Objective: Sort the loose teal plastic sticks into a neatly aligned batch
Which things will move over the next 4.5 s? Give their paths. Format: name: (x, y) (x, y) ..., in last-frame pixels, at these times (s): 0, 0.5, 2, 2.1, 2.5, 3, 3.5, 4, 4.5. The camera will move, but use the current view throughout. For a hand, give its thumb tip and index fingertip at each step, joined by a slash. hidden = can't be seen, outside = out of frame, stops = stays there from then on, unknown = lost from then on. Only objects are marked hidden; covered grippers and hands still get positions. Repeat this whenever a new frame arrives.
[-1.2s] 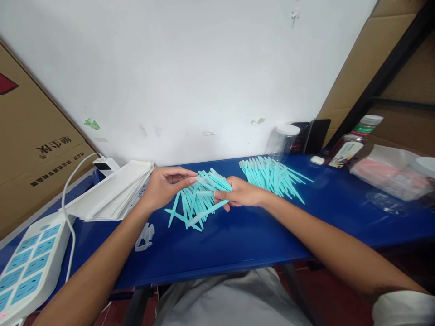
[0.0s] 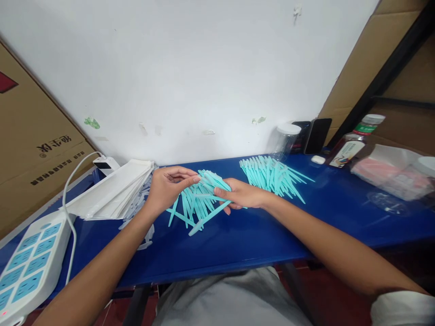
right hand: (214, 193)/(215, 200) (215, 189)/(217, 197) (213, 189)/(221, 190) (214, 189)/(221, 191) (215, 193)/(222, 197) (215, 197)/(222, 202) (214, 198)/(221, 200) (212, 199)/(218, 199) (212, 194)/(219, 196)

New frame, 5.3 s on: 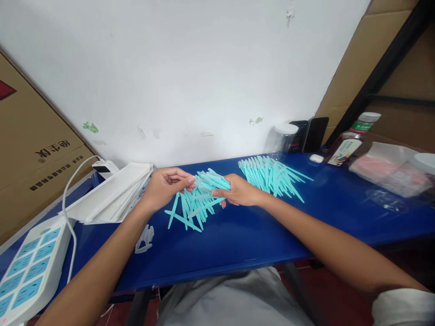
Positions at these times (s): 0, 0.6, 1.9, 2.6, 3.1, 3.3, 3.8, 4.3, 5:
small clear plastic cap: hidden hidden hidden hidden hidden hidden (162, 181) (172, 176) (188, 186)
left hand: (194, 180)/(192, 181) (198, 180)/(195, 179) (199, 183)/(202, 185) (200, 184)/(200, 179) (153, 187)/(155, 186) (151, 187)/(154, 182) (162, 183)/(158, 186) (173, 177)/(169, 183) (188, 177)/(182, 190)
right hand: (211, 195)/(217, 197) (210, 193)/(215, 195) (210, 193)/(211, 190) (210, 194)/(213, 190) (210, 192)/(223, 191) (210, 195)/(227, 191) (210, 195)/(225, 191) (211, 191)/(219, 190) (211, 191)/(221, 191)

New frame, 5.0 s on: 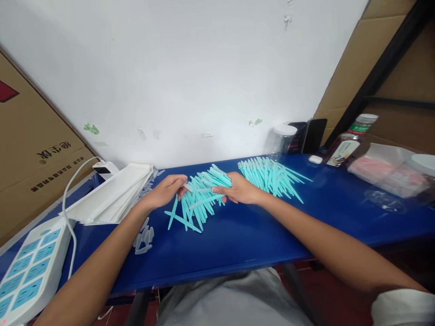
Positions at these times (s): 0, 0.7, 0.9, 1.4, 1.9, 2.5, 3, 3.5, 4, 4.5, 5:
left hand: (188, 178)/(182, 191) (202, 181)/(200, 194) (203, 184)/(203, 195) (206, 189)/(205, 201) (206, 194)/(207, 193) (198, 181)/(199, 183) (196, 177)/(197, 176) (199, 182)/(203, 179) (194, 176)/(200, 176) (199, 181)/(207, 176) (199, 181)/(208, 185)
right hand: (211, 192)/(221, 192) (209, 190)/(208, 199) (209, 189)/(205, 196) (209, 191)/(210, 199) (209, 192)/(212, 198) (211, 199)/(218, 199) (211, 200)/(217, 201) (210, 203)/(214, 202) (212, 201)/(218, 201) (211, 201)/(218, 200) (210, 203)/(215, 203)

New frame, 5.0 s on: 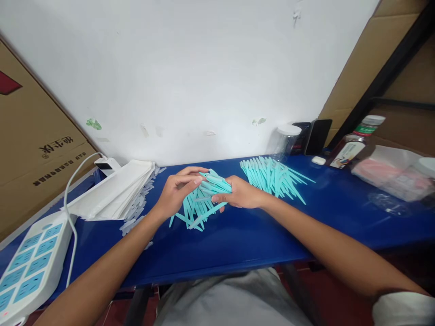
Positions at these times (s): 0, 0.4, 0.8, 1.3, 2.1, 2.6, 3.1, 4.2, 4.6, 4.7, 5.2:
left hand: (202, 180)/(210, 184) (190, 169)/(197, 164) (166, 181)/(164, 181) (150, 189)/(152, 186) (199, 180)/(196, 175) (196, 174)/(193, 170) (198, 178)/(194, 172) (196, 180)/(195, 178) (196, 182)/(196, 179) (196, 182)/(196, 179) (194, 176)/(194, 173)
right hand: (212, 202)/(217, 202) (212, 199)/(217, 198) (211, 204)/(219, 200) (211, 196)/(218, 197) (214, 201)/(217, 200) (212, 192)/(215, 194) stops

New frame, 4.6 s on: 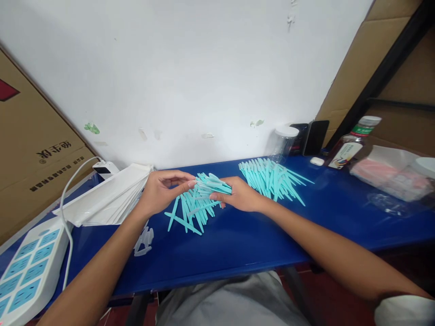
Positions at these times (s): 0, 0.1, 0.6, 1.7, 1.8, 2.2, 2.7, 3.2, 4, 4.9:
bundle of teal plastic sticks: (215, 186) (215, 186) (215, 186) (217, 184) (217, 184) (215, 186) (217, 185) (218, 182) (219, 176) (201, 206)
left hand: (195, 185)/(194, 182) (194, 185)/(194, 182) (193, 179)/(192, 176) (195, 183)/(197, 179) (194, 183)/(197, 178) (199, 187)/(199, 180) (199, 187)/(198, 183) (196, 182)/(203, 186) (193, 176)/(202, 172) (223, 218)/(225, 209)
right hand: (210, 197)/(213, 198) (210, 198)/(213, 199) (210, 197)/(215, 199) (214, 195)/(220, 206) (215, 194)/(221, 206) (213, 197)/(219, 207) (212, 201)/(213, 202) (211, 197)/(213, 198) (213, 186)/(215, 190) (199, 225)/(199, 224)

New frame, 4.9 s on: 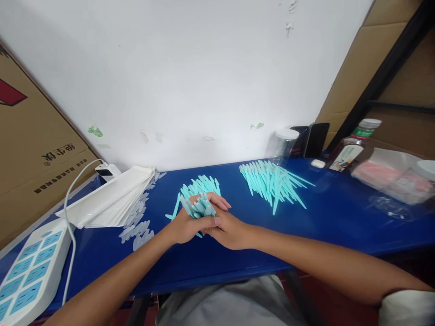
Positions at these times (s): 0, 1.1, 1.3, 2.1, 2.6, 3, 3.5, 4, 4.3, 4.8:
bundle of teal plastic sticks: (202, 208) (204, 206) (211, 198) (225, 178) (224, 179) (224, 178) (224, 179) (223, 181) stops
left hand: (224, 221)/(226, 211) (225, 220)/(229, 197) (215, 226)/(219, 183) (151, 187)/(157, 181) (165, 179)/(167, 177) (167, 182)/(171, 176) (171, 186)/(168, 182) (184, 175)/(182, 177) (200, 183)/(204, 180) (203, 185)/(203, 185)
right hand: (200, 228)/(200, 227) (202, 224)/(204, 229) (211, 208)/(206, 208) (238, 183)/(233, 177) (237, 184)/(232, 179) (237, 184)/(232, 179) (237, 183)/(232, 179) (236, 185)/(230, 178) stops

